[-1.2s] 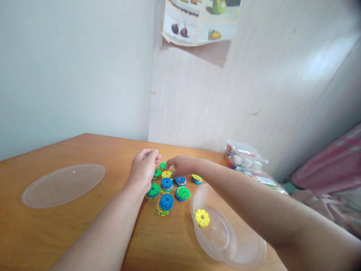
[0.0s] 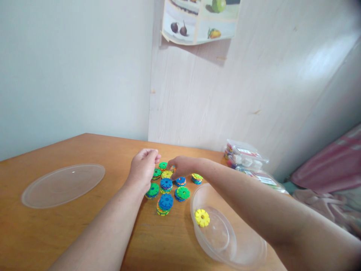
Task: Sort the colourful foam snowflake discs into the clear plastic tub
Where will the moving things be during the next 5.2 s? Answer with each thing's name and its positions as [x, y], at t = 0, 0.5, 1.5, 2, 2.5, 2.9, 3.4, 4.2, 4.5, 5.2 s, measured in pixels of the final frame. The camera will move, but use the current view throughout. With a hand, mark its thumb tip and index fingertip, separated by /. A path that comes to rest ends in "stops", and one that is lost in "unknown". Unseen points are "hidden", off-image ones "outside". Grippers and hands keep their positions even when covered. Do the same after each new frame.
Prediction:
yellow snowflake disc: [173, 169] [176, 166] [201, 216] stops
blue snowflake disc: [166, 201] [166, 201] [166, 201] [166, 201] [167, 201] [168, 193] [217, 211] [216, 216] [216, 216] hidden
blue snowflake disc: hidden hidden hidden hidden hidden [165, 203] [165, 203] [165, 203] [165, 202] [218, 210]
right hand: [173, 181]/[168, 170] [181, 175]/[178, 162] [211, 224]/[208, 211] [193, 189]/[190, 183] [172, 206]/[169, 197] [174, 204]/[167, 192] [228, 220]/[221, 211] [176, 206]/[174, 201] [172, 206]/[169, 199] [228, 219]/[223, 210]

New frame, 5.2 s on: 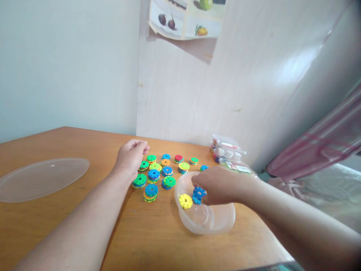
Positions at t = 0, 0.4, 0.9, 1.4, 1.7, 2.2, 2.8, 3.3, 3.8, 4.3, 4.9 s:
blue snowflake disc: [151, 190] [151, 190] [151, 190] [153, 186] [185, 174] [198, 197] [197, 198] [197, 198] [197, 198] [197, 198] hidden
blue snowflake disc: [153, 174] [153, 174] [153, 174] [153, 174] [153, 174] [153, 174] [153, 174] [153, 174] [152, 174] [184, 175] [198, 199]
right hand: [207, 200]/[204, 193] [207, 194]/[204, 192] [160, 193]/[159, 190] [158, 193]/[157, 187] [190, 180]/[188, 173] [205, 202]/[203, 195] [163, 179]/[157, 169] [155, 179]/[153, 170] [156, 183]/[153, 170] [189, 180]/[184, 172] [200, 183]/[193, 178]

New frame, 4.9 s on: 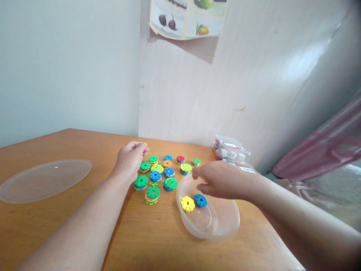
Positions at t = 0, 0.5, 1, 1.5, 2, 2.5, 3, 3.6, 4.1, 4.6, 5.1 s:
blue snowflake disc: [155, 176] [155, 176] [156, 172] [201, 189] [198, 199] [200, 199] [200, 199] [200, 199] hidden hidden hidden
blue snowflake disc: [169, 172] [169, 172] [169, 172] [169, 172] [169, 172] [169, 172] [168, 173] [174, 163] [202, 196] [199, 197] [199, 197]
right hand: [202, 185]/[195, 180] [159, 181]/[152, 172] [160, 179]/[154, 169] [208, 197]/[202, 189] [212, 210]/[209, 213] [201, 184]/[200, 188] [166, 178]/[173, 170] [173, 171]/[180, 168] [209, 199]/[206, 195] [192, 166]/[188, 163] [172, 162]/[165, 155]

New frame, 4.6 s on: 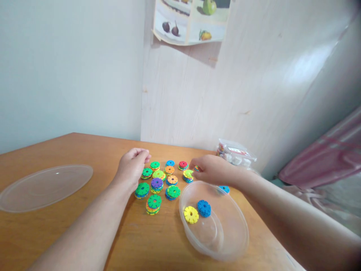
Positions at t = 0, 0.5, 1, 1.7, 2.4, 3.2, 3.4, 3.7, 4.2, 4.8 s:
blue snowflake disc: [170, 163] [170, 163] [169, 163] [197, 181] [205, 206] [205, 206] [205, 206] hidden hidden hidden
blue snowflake disc: [212, 177] [212, 177] [212, 177] [212, 177] [212, 177] [213, 174] [210, 194] [206, 205] stops
right hand: [196, 174]/[191, 169] [175, 168]/[168, 160] [174, 168]/[168, 162] [204, 187]/[197, 181] [226, 176]/[220, 172] [218, 182]/[212, 174] [217, 199]/[213, 194] [220, 199]/[212, 192] unknown

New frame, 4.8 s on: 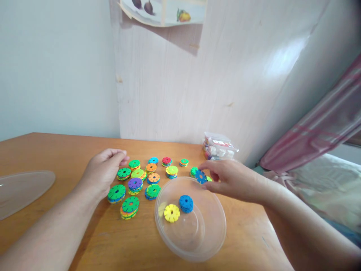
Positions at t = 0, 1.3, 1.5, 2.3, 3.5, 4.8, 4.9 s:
blue snowflake disc: [201, 177] [185, 203] stops
lime green snowflake disc: [172, 170] [172, 170] [172, 170] [178, 164] [179, 233] stops
left hand: [127, 153]/[126, 156] [122, 151]/[121, 153] [120, 151]/[120, 153] [120, 151]/[120, 154] [122, 151]/[121, 153] [116, 150]/[117, 153] [116, 150]/[116, 153]
right hand: [206, 185]/[202, 175] [188, 174]/[184, 172] [181, 173]/[175, 165] [179, 172]/[177, 162] [184, 205]/[184, 208] [144, 180]/[141, 170] [142, 181]/[142, 170]

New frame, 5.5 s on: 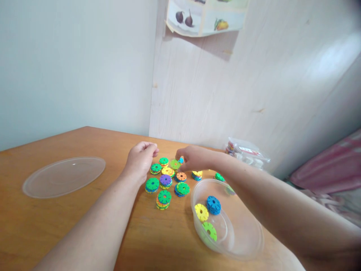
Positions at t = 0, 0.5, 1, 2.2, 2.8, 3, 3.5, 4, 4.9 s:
clear plastic tub: [227, 220] [227, 220] [227, 220] [227, 220] [250, 237] [255, 235] [250, 228] [248, 228] [221, 218]
lime green snowflake disc: [174, 164] [224, 215] [220, 236] [220, 236] [220, 236] [220, 236] [220, 236] [220, 236] hidden
green snowflake disc: [164, 196] [164, 196] [164, 196] [165, 197] [197, 192] [205, 189] [246, 217] [241, 228] [213, 234]
left hand: [157, 146]/[157, 149] [165, 148]/[163, 150] [166, 149]/[162, 151] [160, 147]/[160, 150] [162, 147]/[161, 150] [164, 148]/[163, 151] [208, 179]/[203, 183] [218, 201]/[214, 189] [202, 190]/[202, 187]
right hand: [181, 173]/[178, 161] [232, 226]/[221, 211] [233, 231]/[223, 231] [173, 196]/[168, 195] [207, 201]/[203, 195] [219, 200]/[213, 193] [259, 230]/[251, 218] [256, 244]/[246, 231] [231, 237]/[220, 233]

